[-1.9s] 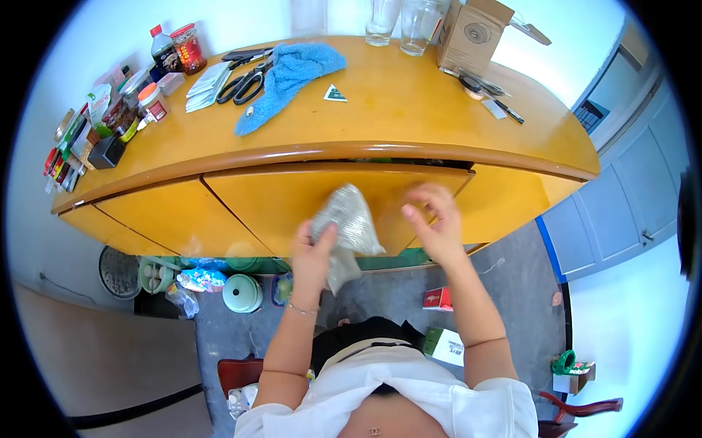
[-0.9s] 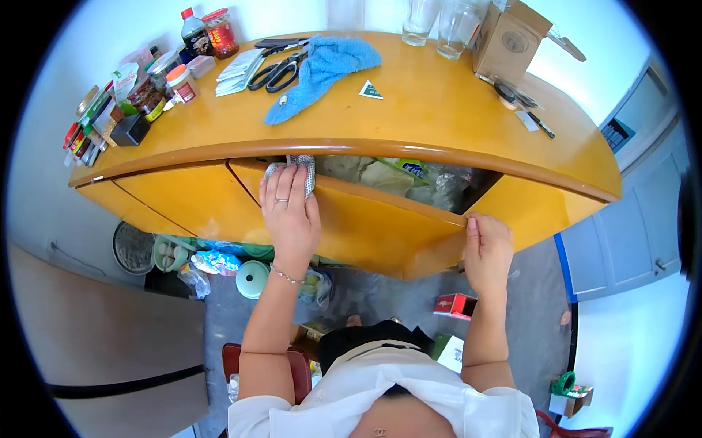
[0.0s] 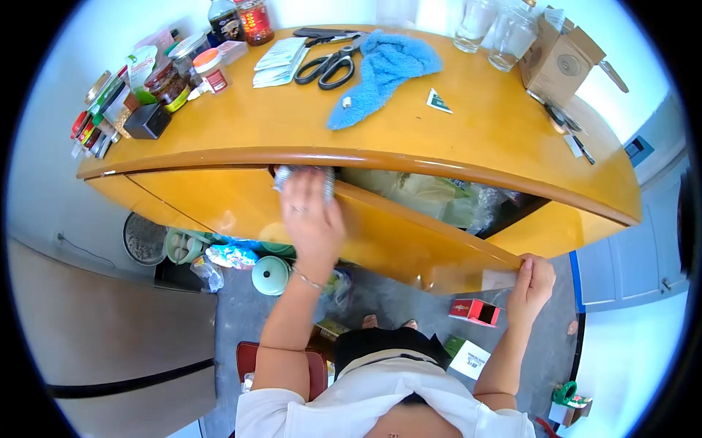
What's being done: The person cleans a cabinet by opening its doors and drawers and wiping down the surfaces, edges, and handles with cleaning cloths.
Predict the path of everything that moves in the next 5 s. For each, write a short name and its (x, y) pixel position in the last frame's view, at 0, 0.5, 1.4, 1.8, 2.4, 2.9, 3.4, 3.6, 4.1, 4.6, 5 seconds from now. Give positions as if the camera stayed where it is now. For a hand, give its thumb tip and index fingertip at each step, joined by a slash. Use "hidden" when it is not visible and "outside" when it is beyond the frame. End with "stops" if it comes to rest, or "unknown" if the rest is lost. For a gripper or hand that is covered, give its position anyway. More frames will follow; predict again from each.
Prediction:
silver mesh cleaning cloth: (304, 180) (295, 178) (280, 174) (296, 179) (285, 174) (283, 176) (280, 174) (351, 214) (327, 204) (313, 192) (289, 178)
yellow wooden cabinet door: (393, 241) (388, 241) (367, 238) (366, 243) (361, 241) (360, 244) (372, 241) (374, 245) (380, 246) stops
left hand: (326, 199)/(321, 173) (319, 196)/(315, 169) (286, 187)/(281, 162) (303, 201)/(304, 173) (286, 188)/(278, 159) (280, 189)/(277, 164) (294, 192)/(298, 169) (379, 246)/(391, 218) (364, 233)/(373, 204) (341, 218)/(346, 193) (300, 195)/(298, 172)
right hand: (531, 263)/(525, 263) (505, 252)/(503, 251) (462, 272)/(467, 261) (460, 277)/(467, 264) (462, 275)/(467, 263) (462, 276)/(468, 265) (465, 272)/(472, 261) (465, 268)/(471, 257) (467, 268)/(473, 256) stops

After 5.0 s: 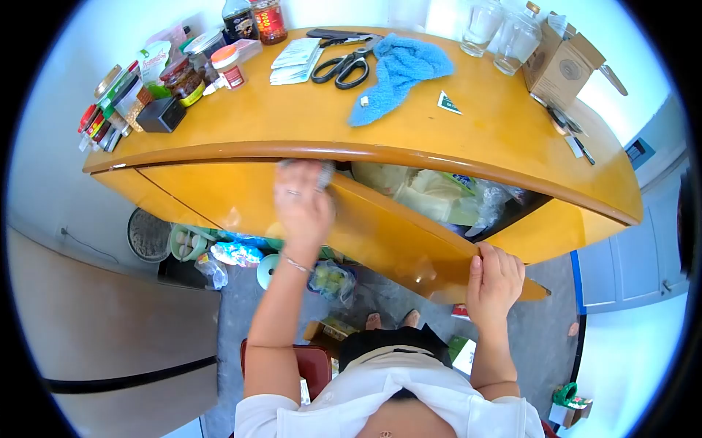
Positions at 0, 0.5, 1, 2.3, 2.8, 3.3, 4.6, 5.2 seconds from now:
silver mesh cleaning cloth: (308, 172) (397, 218) (371, 208) (495, 228) (491, 233) (500, 278) (506, 243) (506, 216)
yellow wooden cabinet door: (395, 238) (393, 234) (398, 230) (419, 217) (411, 213) stops
left hand: (318, 188)/(317, 166) (405, 246)/(416, 216) (409, 230)/(412, 199) (514, 236)/(523, 223) (500, 252)/(510, 245) (497, 277)/(504, 262) (483, 243)/(483, 234) (498, 235)/(510, 222)
right hand: (479, 258)/(484, 246) (480, 254)/(483, 244) (484, 248)/(486, 232) (531, 266)/(531, 261) (512, 240)/(518, 233) (528, 271)/(527, 262) (523, 242)/(525, 241) (508, 226)/(517, 216)

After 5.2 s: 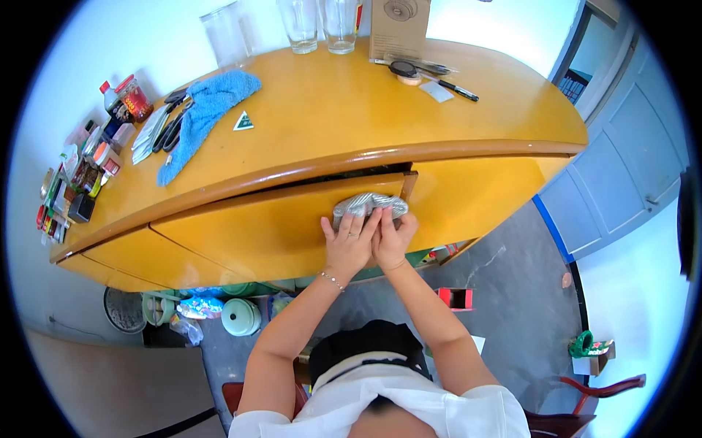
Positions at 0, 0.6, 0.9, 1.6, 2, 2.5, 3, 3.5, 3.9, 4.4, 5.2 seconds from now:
silver mesh cleaning cloth: (370, 206) (377, 203) (383, 187) (380, 209) (378, 206) (384, 182) (380, 203) (276, 208) (333, 206) (345, 204) (332, 205)
left hand: (370, 229)/(375, 211) (377, 229)/(378, 210) (383, 221)/(383, 200) (383, 235)/(381, 215) (383, 229)/(381, 208) (387, 221)/(384, 199) (383, 229)/(384, 206) (304, 232)/(284, 209) (341, 234)/(330, 209) (357, 229)/(352, 204) (346, 233)/(339, 213)
right hand: (378, 216)/(383, 201) (383, 211)/(384, 208) (390, 203)/(392, 195) (387, 221)/(388, 216) (384, 215)/(385, 207) (390, 206)/(391, 195) (389, 212)/(389, 203) (293, 225)/(287, 204) (335, 215)/(334, 203) (355, 209)/(357, 197) (343, 223)/(341, 210)

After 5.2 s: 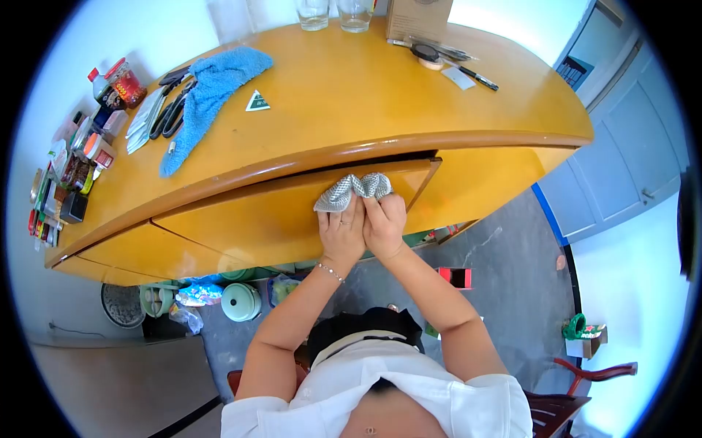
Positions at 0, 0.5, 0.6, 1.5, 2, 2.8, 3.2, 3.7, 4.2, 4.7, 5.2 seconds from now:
silver mesh cleaning cloth: (352, 191) (350, 214) (349, 207) (344, 202) (347, 205) (349, 205) (350, 214) (377, 205) (401, 182) (403, 186) (394, 197)
left hand: (365, 218)/(359, 198) (361, 235)/(357, 215) (362, 231)/(356, 209) (358, 225)/(355, 204) (358, 227)/(358, 203) (360, 230)/(359, 207) (363, 236)/(362, 214) (382, 229)/(387, 207) (408, 209)/(412, 184) (411, 210)/(414, 187) (401, 218)/(404, 198)
right hand: (365, 209)/(364, 196) (362, 225)/(359, 213) (361, 222)/(358, 209) (360, 220)/(356, 201) (362, 218)/(358, 200) (366, 221)/(362, 202) (365, 228)/(361, 211) (387, 216)/(389, 200) (411, 195)/(414, 178) (415, 199)/(416, 181) (405, 207)/(404, 192)

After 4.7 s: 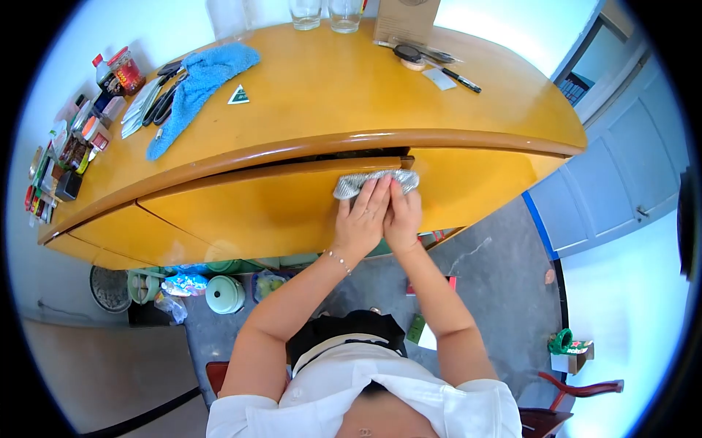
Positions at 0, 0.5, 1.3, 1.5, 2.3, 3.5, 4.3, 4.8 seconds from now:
silver mesh cleaning cloth: (375, 183) (368, 194) (357, 222) (367, 185) (359, 213) (362, 208) (361, 214) (370, 185)
left hand: (382, 208)/(386, 185) (375, 216)/(378, 196) (360, 241)/(365, 224) (370, 214)/(377, 193) (358, 232)/(368, 218) (369, 227)/(372, 212) (366, 231)/(370, 215) (374, 208)/(379, 188)
right hand: (387, 197)/(389, 179) (379, 205)/(378, 191) (370, 222)/(378, 221) (388, 185)/(395, 185) (376, 211)/(381, 210) (380, 207)/(383, 208) (378, 209)/(381, 212) (390, 187)/(398, 188)

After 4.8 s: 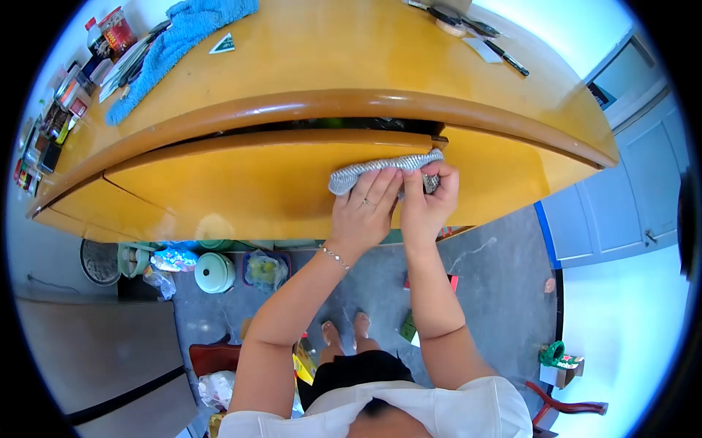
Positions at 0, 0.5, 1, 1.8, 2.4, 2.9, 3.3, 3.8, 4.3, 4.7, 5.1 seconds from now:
silver mesh cleaning cloth: (384, 170) (369, 207) (354, 221) (349, 165) (345, 188) (341, 204) (348, 204) (341, 210) (289, 204) (248, 175) (243, 216)
left hand: (385, 200)/(395, 175) (370, 230)/(377, 211) (357, 240)/(362, 225) (360, 206)/(357, 176) (351, 217)/(354, 193) (349, 229)/(352, 207) (355, 225)/(358, 204) (346, 229)/(349, 210) (299, 223)/(300, 206) (262, 202)/(260, 181) (247, 235)/(248, 219)
right hand: (410, 175)/(421, 177) (390, 203)/(399, 207) (372, 221)/(380, 223) (369, 171)/(379, 178) (361, 184)/(370, 194) (357, 197)/(365, 209) (364, 196)/(371, 208) (356, 206)/(363, 216) (302, 199)/(310, 208) (260, 175)/(270, 185) (254, 215)/(261, 222)

